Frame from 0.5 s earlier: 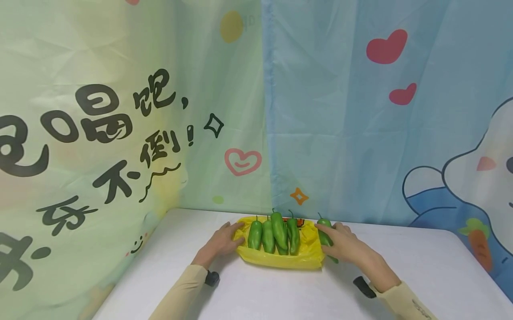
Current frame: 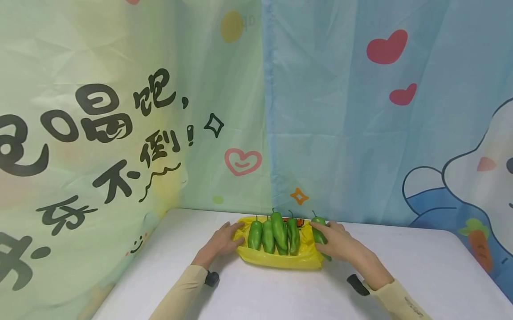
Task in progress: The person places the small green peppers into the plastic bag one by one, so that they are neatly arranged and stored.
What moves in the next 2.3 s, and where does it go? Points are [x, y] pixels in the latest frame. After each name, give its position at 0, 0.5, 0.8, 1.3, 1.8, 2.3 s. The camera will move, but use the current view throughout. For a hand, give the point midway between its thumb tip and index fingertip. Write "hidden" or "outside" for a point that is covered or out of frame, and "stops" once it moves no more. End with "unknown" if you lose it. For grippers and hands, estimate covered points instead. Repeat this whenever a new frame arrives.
small green pepper: [321, 236] [314, 235] [310, 234] [302, 231] [296, 231] hidden
right hand: [317, 233] [310, 231] [307, 229] [300, 226] [294, 224] unknown

